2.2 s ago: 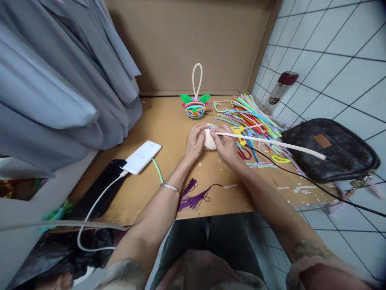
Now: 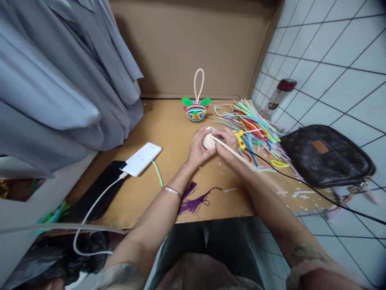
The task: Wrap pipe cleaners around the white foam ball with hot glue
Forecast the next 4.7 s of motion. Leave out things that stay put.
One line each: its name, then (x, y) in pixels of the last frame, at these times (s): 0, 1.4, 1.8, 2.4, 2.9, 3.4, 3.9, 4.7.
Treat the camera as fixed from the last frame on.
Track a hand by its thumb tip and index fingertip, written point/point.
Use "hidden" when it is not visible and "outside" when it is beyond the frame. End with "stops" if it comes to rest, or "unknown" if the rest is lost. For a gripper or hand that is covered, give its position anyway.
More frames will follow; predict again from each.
cream pipe cleaner: (237, 156) (231, 172) (229, 172) (233, 166) (234, 176) (266, 130) (263, 150) (267, 145)
right hand: (215, 138)/(210, 136) (215, 131)/(215, 133) (216, 132)/(216, 135) (223, 133)/(225, 131) (213, 135)/(210, 135) (215, 134)/(214, 135) stops

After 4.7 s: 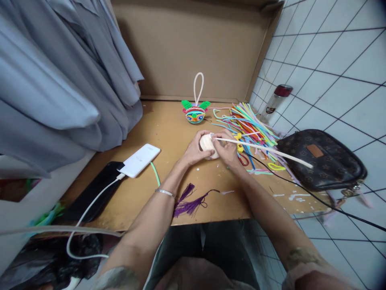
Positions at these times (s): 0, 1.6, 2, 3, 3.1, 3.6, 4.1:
cream pipe cleaner: (264, 148) (193, 167) (188, 142) (188, 150) (188, 160) (187, 156) (182, 153)
yellow hot glue gun: (239, 143) (239, 143) (232, 138) (233, 123) (230, 122) (225, 125) (244, 131)
right hand: (213, 138)/(212, 139) (213, 138)/(211, 135) (230, 142)/(238, 143) (229, 131)/(236, 128) (227, 132)/(232, 129) (224, 135)/(230, 130) (240, 135)/(247, 136)

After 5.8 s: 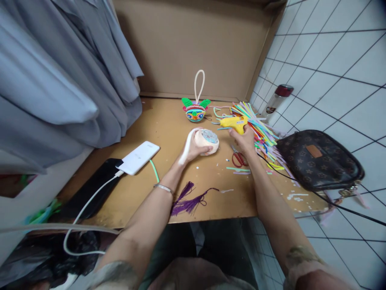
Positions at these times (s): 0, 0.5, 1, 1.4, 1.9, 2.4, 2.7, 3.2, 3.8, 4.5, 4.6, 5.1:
cream pipe cleaner: (188, 143) (198, 153) (196, 154) (188, 150) (192, 150) (191, 150) (182, 150) (183, 150) (188, 147) (187, 147) stops
yellow hot glue gun: (235, 123) (226, 125) stops
right hand: (228, 129)/(232, 126) (223, 132)/(229, 127) stops

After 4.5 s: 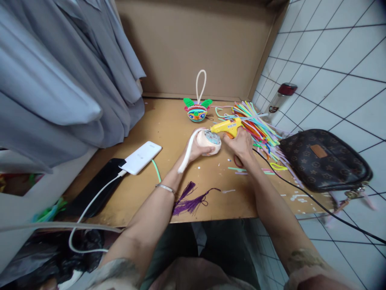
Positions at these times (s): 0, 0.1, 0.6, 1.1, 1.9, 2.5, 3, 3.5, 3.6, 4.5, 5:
cream pipe cleaner: (189, 147) (186, 147) (186, 147) (185, 145) (183, 136) (185, 136) (183, 133) (183, 134) (184, 133) (176, 129) (179, 132)

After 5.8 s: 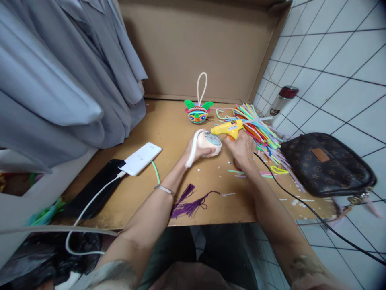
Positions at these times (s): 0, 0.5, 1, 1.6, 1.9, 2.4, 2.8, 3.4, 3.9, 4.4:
cream pipe cleaner: (194, 145) (190, 141) (189, 143) (184, 139) (188, 143) (187, 144) (190, 144) (189, 148) (183, 138) (177, 135)
yellow hot glue gun: (229, 128) (229, 128) (229, 129) (230, 129) (230, 128) (229, 128) (230, 129) (231, 129) (230, 130) (238, 126)

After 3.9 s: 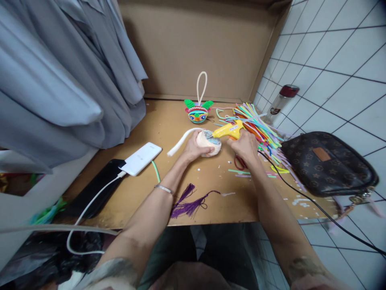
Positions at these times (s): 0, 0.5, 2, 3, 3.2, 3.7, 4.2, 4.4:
cream pipe cleaner: (183, 138) (178, 135) (257, 151) (251, 158) (250, 158) (249, 159) (244, 161) (244, 161)
yellow hot glue gun: (230, 130) (239, 125) (242, 141) stops
right hand: (228, 139)/(235, 135) (232, 133)/(240, 133) (216, 138)/(215, 142) (214, 143)/(212, 145) stops

